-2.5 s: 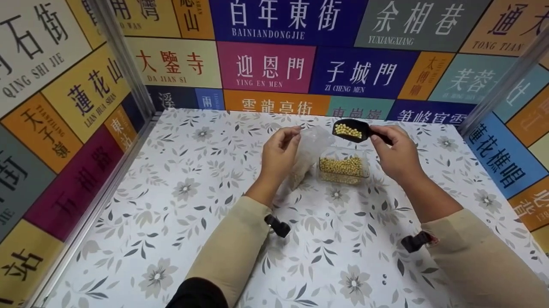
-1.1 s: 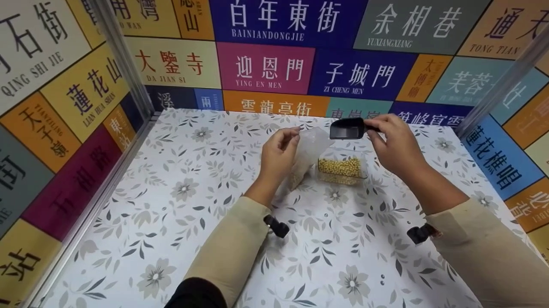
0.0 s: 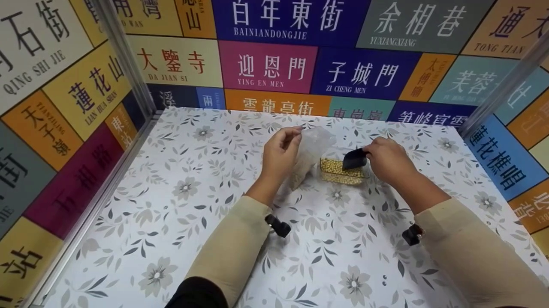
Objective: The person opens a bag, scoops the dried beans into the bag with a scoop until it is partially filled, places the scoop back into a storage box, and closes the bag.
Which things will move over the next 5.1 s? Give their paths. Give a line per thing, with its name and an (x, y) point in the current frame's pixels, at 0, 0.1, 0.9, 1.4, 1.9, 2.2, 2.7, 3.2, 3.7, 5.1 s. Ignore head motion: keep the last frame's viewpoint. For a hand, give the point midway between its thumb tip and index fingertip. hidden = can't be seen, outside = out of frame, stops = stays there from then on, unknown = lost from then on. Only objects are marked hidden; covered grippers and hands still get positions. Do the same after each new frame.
black plastic scoop: (357, 158) (355, 159) (338, 161) (339, 161) (345, 156) (352, 153) (359, 134) (348, 132) (349, 133) (347, 166)
right hand: (370, 150) (369, 150) (354, 154) (356, 156) (364, 153) (371, 150) (380, 131) (369, 128) (371, 129) (361, 159)

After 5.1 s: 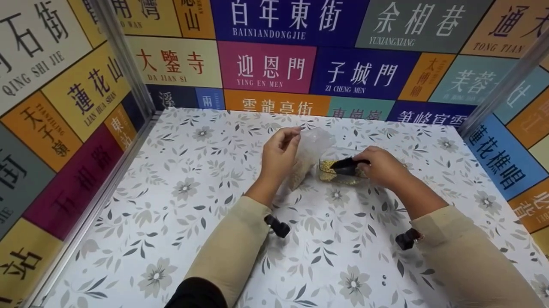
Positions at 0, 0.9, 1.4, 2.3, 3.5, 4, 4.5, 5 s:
black plastic scoop: (347, 166) (337, 166) (340, 162) (351, 130) (359, 149) (353, 158) (338, 161) (333, 162)
right hand: (360, 159) (355, 161) (360, 158) (372, 125) (376, 141) (368, 149) (354, 153) (351, 155)

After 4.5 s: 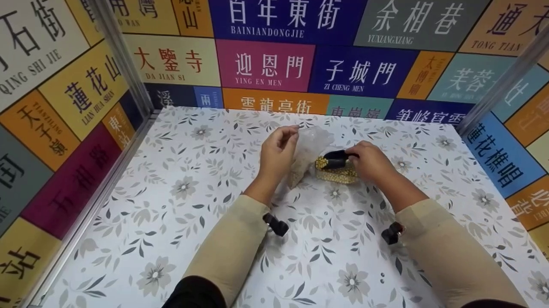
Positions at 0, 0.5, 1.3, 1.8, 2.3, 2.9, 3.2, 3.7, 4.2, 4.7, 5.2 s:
translucent plastic bag: (305, 155) (305, 154) (304, 155) (304, 155) (304, 155) (303, 155) (304, 155) (304, 155) (304, 155) (306, 155) (292, 161)
black plastic scoop: (336, 159) (331, 160) (340, 154) (351, 131) (340, 130) (339, 132) (352, 131) (340, 160) (333, 167) (348, 180) (348, 180)
right hand: (353, 151) (349, 153) (359, 148) (370, 127) (361, 125) (359, 126) (373, 128) (360, 153) (351, 159) (335, 140) (311, 144)

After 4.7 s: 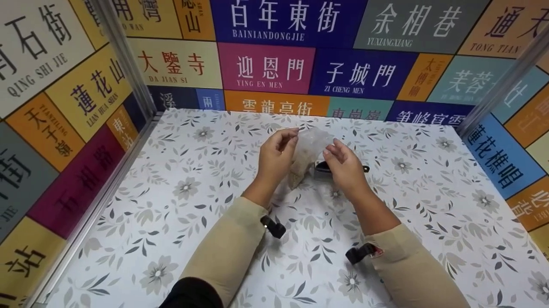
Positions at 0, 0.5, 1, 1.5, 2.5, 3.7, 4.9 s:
translucent plastic bag: (306, 156) (293, 162) (286, 167) (282, 173) (278, 178) (281, 180) (280, 184)
left hand: (302, 133) (298, 140) (281, 130) (280, 136) (269, 151) (275, 154) (284, 157)
right hand: (335, 141) (312, 145) (304, 150) (303, 153) (306, 154) (307, 154) (300, 157)

